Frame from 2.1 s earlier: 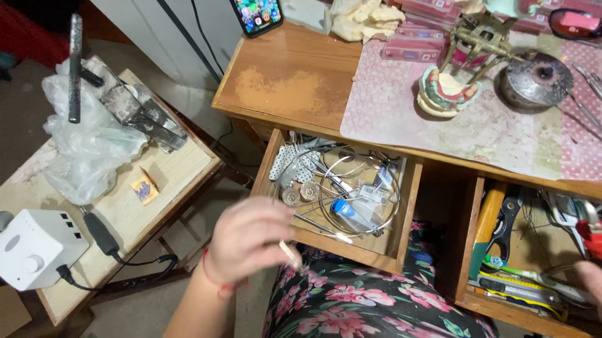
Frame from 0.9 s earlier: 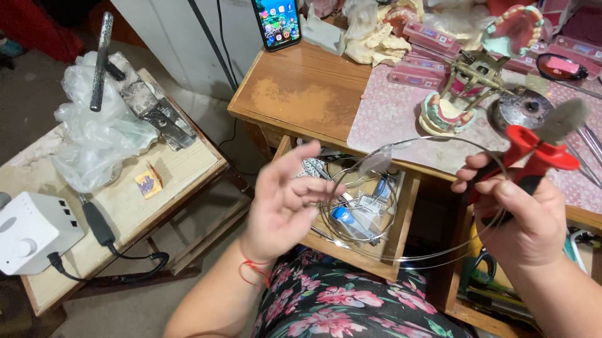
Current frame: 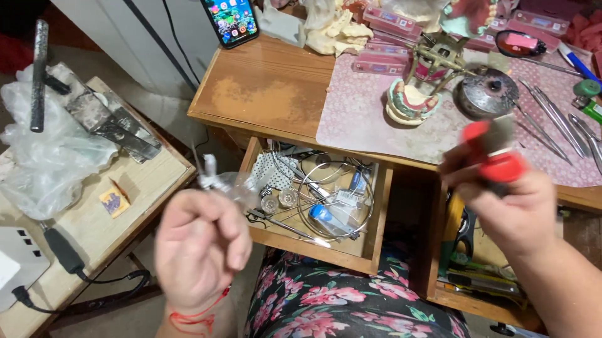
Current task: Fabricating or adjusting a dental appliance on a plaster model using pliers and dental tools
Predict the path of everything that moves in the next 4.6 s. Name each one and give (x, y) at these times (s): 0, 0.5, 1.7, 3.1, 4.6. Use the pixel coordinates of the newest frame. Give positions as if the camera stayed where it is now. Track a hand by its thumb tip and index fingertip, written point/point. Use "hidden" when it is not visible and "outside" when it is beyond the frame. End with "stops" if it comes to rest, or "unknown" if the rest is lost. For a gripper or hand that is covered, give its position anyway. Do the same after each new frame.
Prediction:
coil of steel wire: (221, 186) (262, 191) (266, 204) (266, 201) (307, 211)
red and black wire cutters: (493, 156) (389, 215) (377, 219) (375, 219) (512, 230)
left hand: (210, 222)/(216, 218) (328, 210)/(331, 190) (341, 223)/(357, 205) (340, 225)/(357, 206) (327, 283)/(326, 279)
right hand: (463, 192)/(457, 180) (420, 239)/(397, 238) (411, 241)/(379, 236) (410, 241)/(389, 239) (525, 255)/(516, 223)

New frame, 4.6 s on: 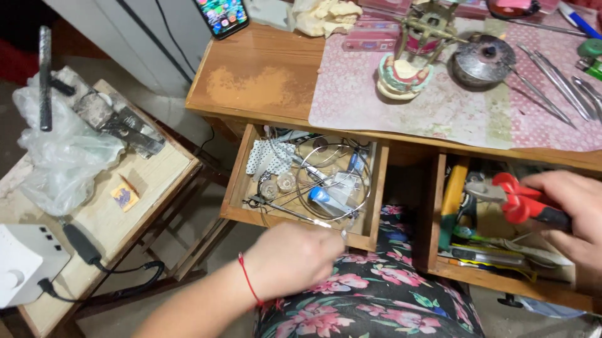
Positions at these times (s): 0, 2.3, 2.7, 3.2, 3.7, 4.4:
coil of steel wire: (306, 192) (316, 186) hidden hidden hidden hidden
red and black wire cutters: (515, 199) (529, 194) hidden hidden hidden hidden
wooden drawer with wires and small supplies: (306, 185) (291, 189) (294, 163) (319, 140) (305, 130) (305, 130)
wooden drawer with hand tools: (508, 230) (520, 211) (522, 170) hidden hidden hidden
steel dental pliers: hidden outside outside outside outside (502, 122)
left hand: (326, 258)/(325, 255) (270, 236)/(268, 246) (232, 168)/(243, 155) (300, 159)/(301, 169) (437, 119)/(424, 129) (407, 116)/(404, 114)
right hand: (529, 224)/(520, 192) (514, 270)/(541, 239) (523, 179)/(582, 170) outside outside (488, 135)/(513, 130)

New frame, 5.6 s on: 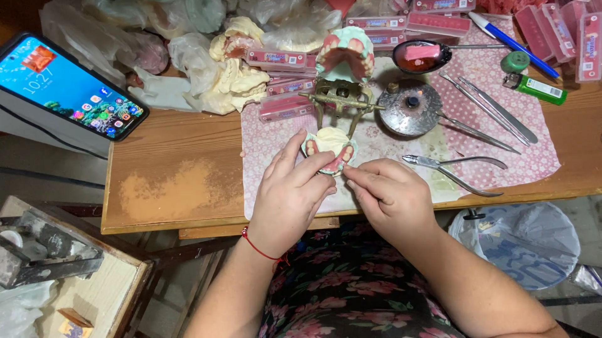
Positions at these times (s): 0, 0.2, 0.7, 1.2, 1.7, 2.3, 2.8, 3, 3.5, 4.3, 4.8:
steel dental pliers: (451, 169) (451, 169) (451, 169) (451, 169) (451, 169) (461, 167) (482, 192) (414, 205) (427, 205) (397, 225) (363, 251)
short piece of wire: (344, 168) (343, 169) hidden hidden hidden hidden (363, 237) (354, 235) (371, 231) (338, 247) (339, 250)
left hand: (340, 186)/(330, 183) (339, 185)/(330, 183) (339, 186)/(330, 184) (337, 192)/(329, 191) (337, 193)/(330, 193) (338, 195)/(330, 193) (341, 237)/(349, 228) (340, 249)/(344, 248) (313, 239)/(323, 226) (339, 252)/(332, 252) (342, 261)/(332, 260)
right hand: (352, 178)/(344, 173) (351, 176)/(343, 172) (361, 178)/(362, 174) (457, 63)/(464, 58) (511, 66)/(516, 59) (486, 195)/(496, 194) (450, 227)/(423, 233) (376, 247)/(365, 232) (380, 233)/(378, 225) (380, 247)/(366, 249) (367, 263)/(353, 266)

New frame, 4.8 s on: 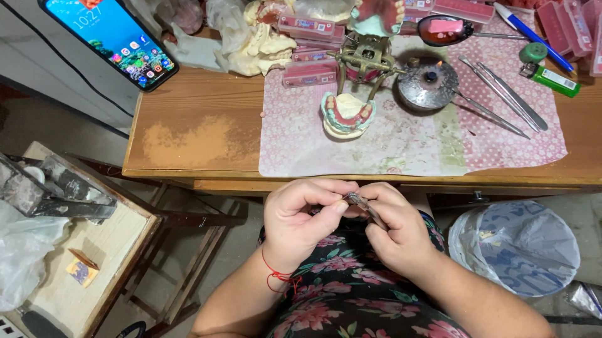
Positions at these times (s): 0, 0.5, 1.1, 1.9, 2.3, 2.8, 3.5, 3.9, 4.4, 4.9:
steel dental pliers: (367, 208) (368, 210) (372, 212) (375, 218) (378, 231) (376, 237) (384, 192) (377, 237) (372, 209) (360, 220)
short piece of wire: (345, 199) (346, 201) (356, 204) (365, 222) (365, 230) (363, 236) (354, 215) (359, 223) (342, 204) (337, 200)
left hand: (348, 204)/(339, 203) (350, 206)/(343, 204) (357, 208)/(353, 199) (363, 224)/(360, 220) (364, 230)/(360, 229) (356, 237)/(356, 234) (351, 224)/(353, 216) (355, 227)/(351, 222) (338, 209)/(334, 206) (336, 207)/(331, 208)
right hand: (369, 219)/(356, 219) (370, 217)/(352, 221) (380, 211)/(363, 227) (373, 205)/(366, 222) (367, 218)/(366, 245) (366, 227)/(366, 251) (358, 218)/(356, 215) (369, 238)/(364, 222) (381, 247)/(361, 243) (380, 256)/(336, 237)

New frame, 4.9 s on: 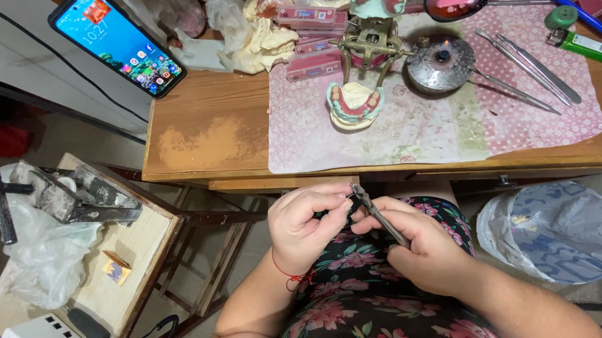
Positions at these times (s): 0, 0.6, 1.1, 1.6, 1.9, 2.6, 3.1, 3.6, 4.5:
steel dental pliers: (376, 213) (375, 213) (374, 212) (376, 213) (376, 213) (380, 231) (390, 223) (393, 230) outside
short piece of wire: (351, 194) (350, 195) (348, 195) (350, 196) (353, 199) (354, 218) (358, 211) (363, 224) (398, 173)
left hand: (349, 202)/(344, 203) (348, 202)/(341, 202) (347, 201)/(339, 201) (354, 208)/(344, 196) (355, 210)/(358, 187) (357, 223)/(358, 214) (359, 219)/(356, 215) (366, 232)/(361, 235) (393, 179)/(392, 174)
right hand: (400, 250)/(352, 232) (397, 246)/(356, 230) (394, 241)/(358, 229) (396, 233)/(370, 235) (394, 230)/(372, 234) (386, 244)/(392, 267) (418, 242)/(398, 254) (437, 249)/(421, 258) (485, 139)/(487, 138)

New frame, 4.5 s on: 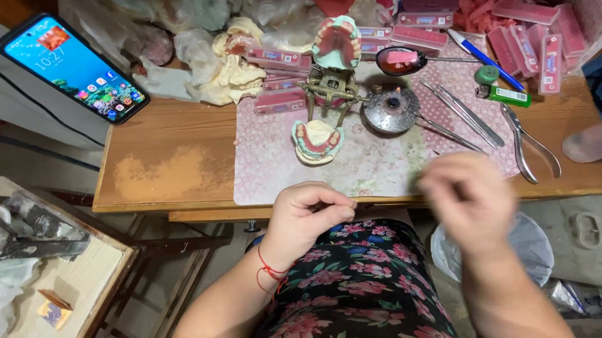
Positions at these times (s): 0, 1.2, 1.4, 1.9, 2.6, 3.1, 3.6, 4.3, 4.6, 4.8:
short piece of wire: (357, 207) (343, 210) (350, 210) (365, 170) (315, 158) stops
left hand: (353, 212)/(352, 208) (337, 212)/(338, 215) (345, 209)/(341, 208) (327, 161)/(319, 144) (317, 166)/(309, 148) (315, 166)/(309, 149) (312, 163)/(308, 150) (307, 161)/(304, 149) stops
right hand: (428, 177)/(430, 176) (349, 211)/(344, 209) (354, 205)/(356, 208) (371, 168)/(369, 170) (326, 158)/(325, 155) (318, 153)/(321, 154) (321, 156)/(315, 153) (327, 158)/(309, 146) stops

